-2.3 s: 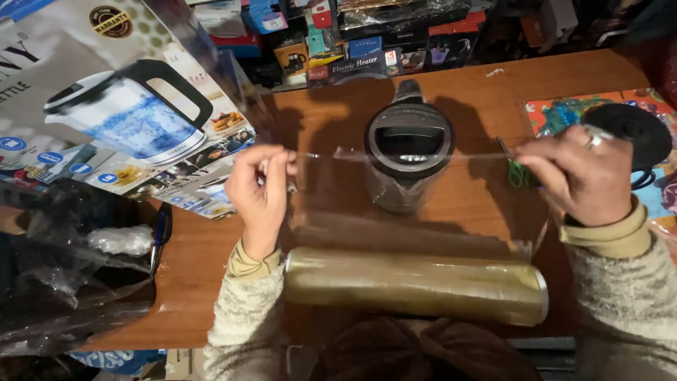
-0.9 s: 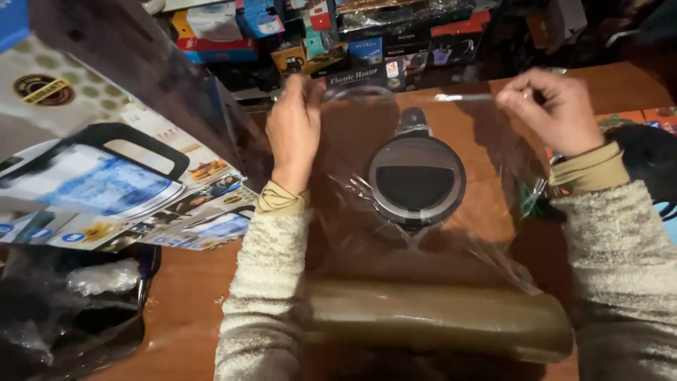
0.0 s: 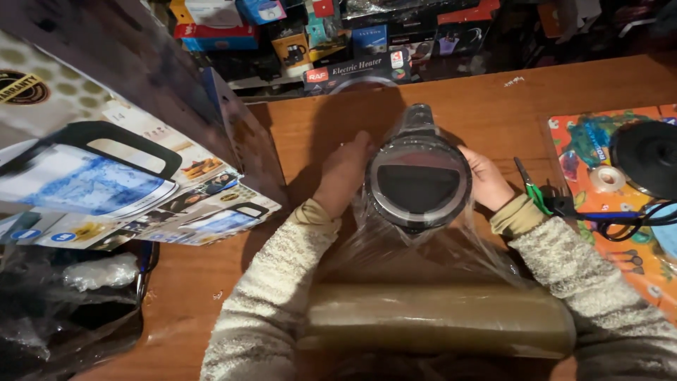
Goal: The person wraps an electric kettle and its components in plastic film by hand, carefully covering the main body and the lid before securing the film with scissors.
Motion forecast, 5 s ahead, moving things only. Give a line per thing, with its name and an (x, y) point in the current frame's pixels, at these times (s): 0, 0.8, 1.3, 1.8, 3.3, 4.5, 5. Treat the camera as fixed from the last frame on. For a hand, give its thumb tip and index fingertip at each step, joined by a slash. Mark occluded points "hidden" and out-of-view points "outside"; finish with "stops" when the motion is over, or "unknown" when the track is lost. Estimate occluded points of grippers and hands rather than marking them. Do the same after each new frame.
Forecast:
electric kettle with black lid: (418, 183) (418, 183) (414, 193) (414, 197) (416, 194) (412, 194) (406, 193)
left hand: (370, 149)/(367, 146) (321, 136)/(333, 155) (399, 169)/(400, 131) (397, 184)/(389, 138) (408, 241)/(389, 143) (381, 202)/(377, 141) (372, 199)/(358, 145)
right hand: (448, 166)/(437, 158) (519, 118)/(516, 94) (438, 175)/(421, 136) (450, 184)/(431, 143) (434, 261)/(450, 158) (455, 202)/(445, 144) (462, 193)/(466, 134)

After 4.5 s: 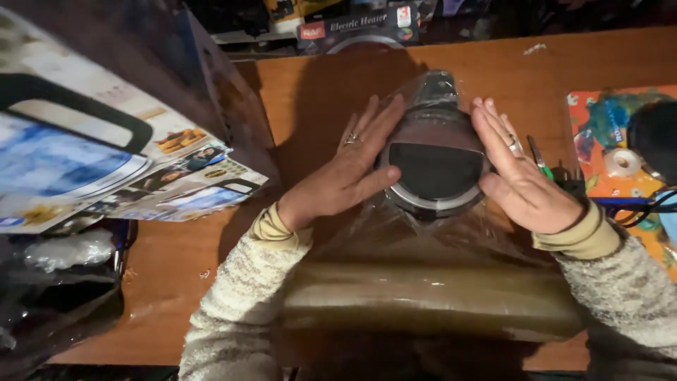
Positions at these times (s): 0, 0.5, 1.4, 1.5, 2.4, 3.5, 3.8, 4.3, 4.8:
left hand: (399, 177)/(399, 105) (390, 174)/(379, 110) (415, 157)/(408, 118) (418, 158)/(409, 119) (394, 217)/(415, 175) (402, 222)/(414, 185) (402, 219)/(413, 186) (403, 151)/(398, 124) (411, 161)/(415, 106)
right hand: (482, 181)/(478, 114) (493, 171)/(505, 103) (445, 160)/(456, 117) (446, 161)/(458, 117) (471, 208)/(442, 174) (454, 217)/(434, 185) (459, 214)/(436, 184) (446, 159)/(452, 105) (442, 164)/(454, 101)

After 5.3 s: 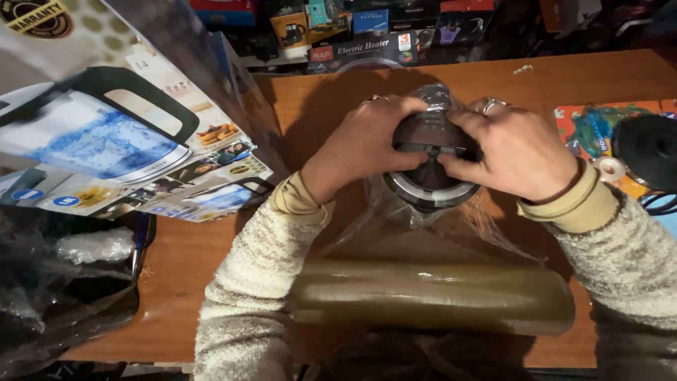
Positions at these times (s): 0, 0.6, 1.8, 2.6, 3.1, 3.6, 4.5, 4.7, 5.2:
left hand: (420, 158)/(423, 107) (421, 158)/(422, 115) (425, 162)/(424, 114) (401, 147)/(398, 117) (404, 210)/(404, 157) (345, 171)/(335, 150) (345, 147)/(362, 170) (347, 148)/(352, 156) (338, 145)/(344, 142)
right hand: (445, 163)/(457, 114) (445, 166)/(459, 120) (457, 166)/(470, 113) (496, 141)/(496, 114) (480, 211)/(476, 162) (519, 191)/(533, 150) (494, 150)/(477, 148) (507, 141)/(502, 123) (511, 145)/(517, 130)

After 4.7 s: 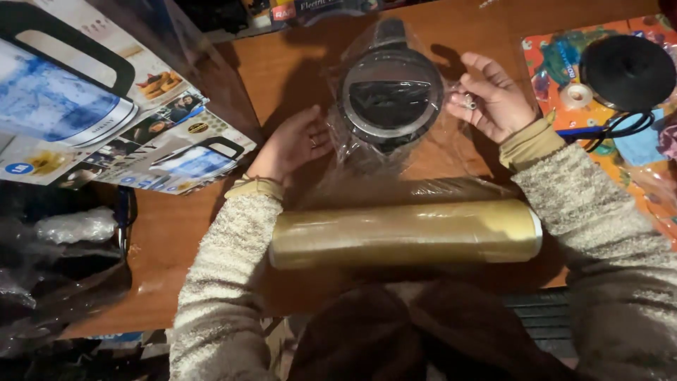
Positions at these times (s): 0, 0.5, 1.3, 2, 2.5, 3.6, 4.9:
electric kettle with black lid: (389, 103) (389, 103) (380, 115) (387, 119) (392, 125) (400, 119) (401, 105)
left hand: (313, 109)/(319, 117) (301, 105)/(307, 102) (343, 77)/(334, 59) (347, 88)/(333, 63) (345, 92)/(336, 73) (374, 156)/(362, 119) (379, 118)/(391, 111)
right hand: (468, 80)/(463, 63) (474, 86)/(480, 71) (398, 108)/(392, 53) (405, 119)/(376, 62) (404, 124)/(376, 72) (403, 118)/(401, 68) (428, 127)/(418, 98)

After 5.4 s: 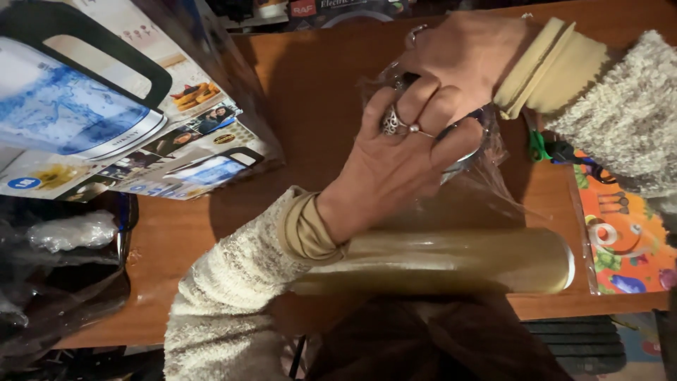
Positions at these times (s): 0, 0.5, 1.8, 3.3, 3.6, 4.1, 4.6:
electric kettle with black lid: (440, 122) (455, 129) (455, 129) (455, 119) (455, 118) (450, 111) (444, 115)
left hand: (443, 142)/(455, 136) (429, 188)/(423, 128) (358, 202)/(334, 165) (441, 109)/(441, 49) (441, 110)/(441, 51) (449, 69)/(437, 47) (464, 32)/(466, 46)
right hand: (436, 74)/(424, 37) (473, 109)/(453, 35) (586, 225)/(625, 179) (476, 119)/(472, 50) (475, 117)/(492, 59) (446, 166)/(452, 96) (444, 166)/(447, 87)

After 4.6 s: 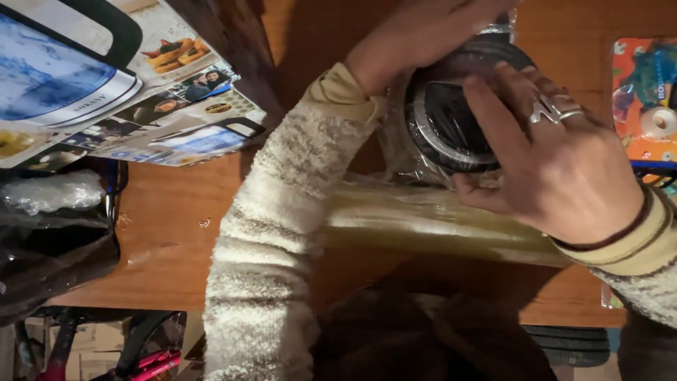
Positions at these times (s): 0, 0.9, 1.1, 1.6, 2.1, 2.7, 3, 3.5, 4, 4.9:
left hand: (504, 0)/(503, 16) (570, 21)/(528, 11) (511, 56)/(491, 46) (482, 94)/(507, 11) (480, 105)/(509, 12) (482, 104)/(527, 10) (484, 102)/(527, 8) (478, 106)/(499, 13) (416, 36)/(419, 53) (394, 33)/(409, 34)
right hand: (464, 169)/(477, 78) (474, 168)/(489, 129) (480, 176)/(491, 142) (474, 172)/(505, 156) (479, 175)/(502, 154) (479, 171)/(516, 123) (479, 164)/(514, 123) (517, 164)/(598, 29) (564, 36)/(524, 63) (557, 35)/(545, 60)

